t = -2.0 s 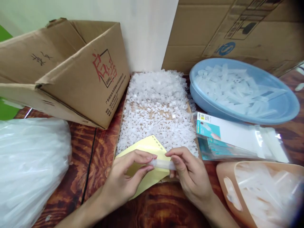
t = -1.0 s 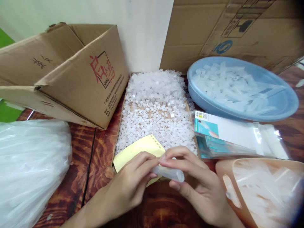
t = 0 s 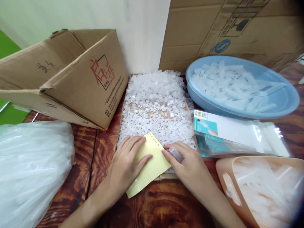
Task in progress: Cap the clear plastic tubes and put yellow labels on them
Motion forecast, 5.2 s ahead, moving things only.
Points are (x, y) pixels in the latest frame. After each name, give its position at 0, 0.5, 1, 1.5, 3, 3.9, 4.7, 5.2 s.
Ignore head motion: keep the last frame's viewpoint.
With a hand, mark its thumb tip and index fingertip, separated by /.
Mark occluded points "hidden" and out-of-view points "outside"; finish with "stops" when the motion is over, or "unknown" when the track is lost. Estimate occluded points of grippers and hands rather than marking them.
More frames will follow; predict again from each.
clear plastic tube: (176, 155) (181, 157) (184, 167) (184, 173) (173, 169) (170, 172) hidden hidden
left hand: (149, 154)/(147, 140) (147, 155)/(154, 148) (156, 160)/(161, 157) (154, 158)/(158, 160) (165, 173)/(163, 175) (166, 171)/(165, 168) (164, 180)/(176, 169) (172, 191)/(184, 179)
right hand: (165, 149)/(164, 153) (162, 154)/(158, 153) (161, 160)/(155, 158) (162, 162)/(154, 161) (162, 161)/(161, 164) (161, 164)/(158, 168) (159, 166)/(160, 176) (176, 164)/(181, 189)

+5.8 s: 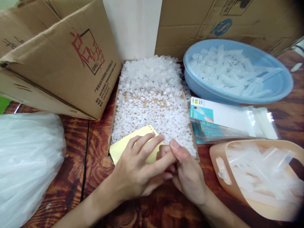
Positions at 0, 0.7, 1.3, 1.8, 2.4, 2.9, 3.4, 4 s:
clear plastic tube: hidden hidden hidden hidden (165, 142) (159, 139) (164, 143) (185, 140)
left hand: (168, 172)/(176, 154) (149, 153)/(149, 127) (120, 132)/(128, 126) (130, 125)/(131, 128) (136, 127)/(141, 125) (143, 132)/(147, 129) (148, 134)/(150, 135) (126, 102)/(132, 103)
right hand: (172, 140)/(172, 168) (219, 159)/(216, 193) (285, 123)/(275, 124) (215, 84)/(211, 83) (164, 148)/(178, 147) (159, 139)/(161, 140) (165, 143)/(164, 144) (176, 135)/(175, 136)

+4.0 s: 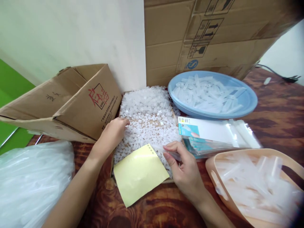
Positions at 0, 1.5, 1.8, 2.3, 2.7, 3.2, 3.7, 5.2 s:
clear plastic tube: (174, 155) (167, 149) (167, 151) (165, 155) (182, 160) (166, 157) (168, 155) (168, 161)
left hand: (126, 126)/(131, 126) (159, 142)/(156, 152) (163, 149)/(161, 147) (161, 154)/(156, 155) (151, 162)/(146, 147) (148, 159)/(148, 149) (146, 157)/(147, 153) (147, 156)/(151, 156)
right hand: (166, 152)/(165, 152) (169, 147)/(169, 148) (168, 151)/(168, 150) (167, 152)/(167, 155) (183, 141)/(178, 152) (154, 157)/(154, 158) (153, 157)/(156, 158) (153, 157)/(152, 159)

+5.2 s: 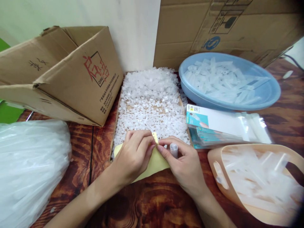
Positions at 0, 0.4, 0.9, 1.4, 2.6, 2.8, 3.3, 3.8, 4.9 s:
yellow label sheet: (148, 161) (148, 162) (141, 160) stops
clear plastic tube: (174, 150) (174, 149) (161, 152) (160, 153) (161, 152) (160, 153) (160, 153) (164, 156) (159, 160)
left hand: (151, 143)/(155, 143) (151, 145)/(153, 145) (155, 151)/(156, 152) (155, 152)/(156, 153) (156, 152)/(158, 150) (156, 151)/(156, 152) (157, 152)/(156, 152) (153, 156)/(159, 150) (158, 158)/(159, 162)
right hand: (158, 145)/(156, 147) (158, 144)/(157, 145) (159, 150)/(149, 143) (158, 151)/(147, 145) (159, 150)/(150, 145) (158, 151)/(148, 147) (158, 151)/(148, 147) (156, 154)/(147, 148) (155, 156)/(145, 152)

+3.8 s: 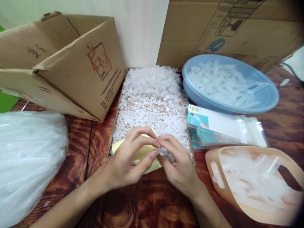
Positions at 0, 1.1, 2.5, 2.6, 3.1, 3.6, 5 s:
clear plastic tube: (165, 153) (160, 157) (163, 161) (163, 161) (164, 162) (162, 161) (163, 157)
left hand: (154, 153)/(161, 147) (159, 155)/(159, 159) (163, 160)/(163, 164) (163, 161)/(163, 164) (163, 161)/(164, 166) (159, 158)/(162, 162) (160, 155)/(160, 159)
right hand: (156, 151)/(148, 145) (156, 154)/(146, 149) (163, 158)/(148, 148) (163, 158)/(149, 148) (162, 158)/(149, 149) (161, 157)/(148, 148) (163, 154)/(150, 146)

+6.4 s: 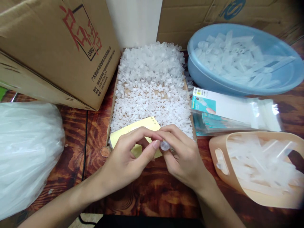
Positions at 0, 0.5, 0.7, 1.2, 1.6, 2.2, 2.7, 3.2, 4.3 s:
clear plastic tube: (166, 146) (180, 151) (178, 151) (174, 152) hidden hidden hidden (184, 152) hidden
left hand: (159, 145)/(165, 142) (154, 143)/(158, 138) (164, 164)/(174, 149) (165, 166)/(175, 156) (165, 162)/(177, 159) (164, 160)/(181, 154) (162, 160)/(174, 154) (159, 158)/(166, 154) (122, 116)/(129, 115)
right hand: (163, 143)/(151, 140) (175, 145)/(177, 158) (177, 143)/(172, 159) (175, 140)/(176, 165) (175, 140)/(185, 169) (172, 138)/(185, 167) (169, 137)/(185, 164) (161, 144)/(185, 163) (257, 82)/(242, 83)

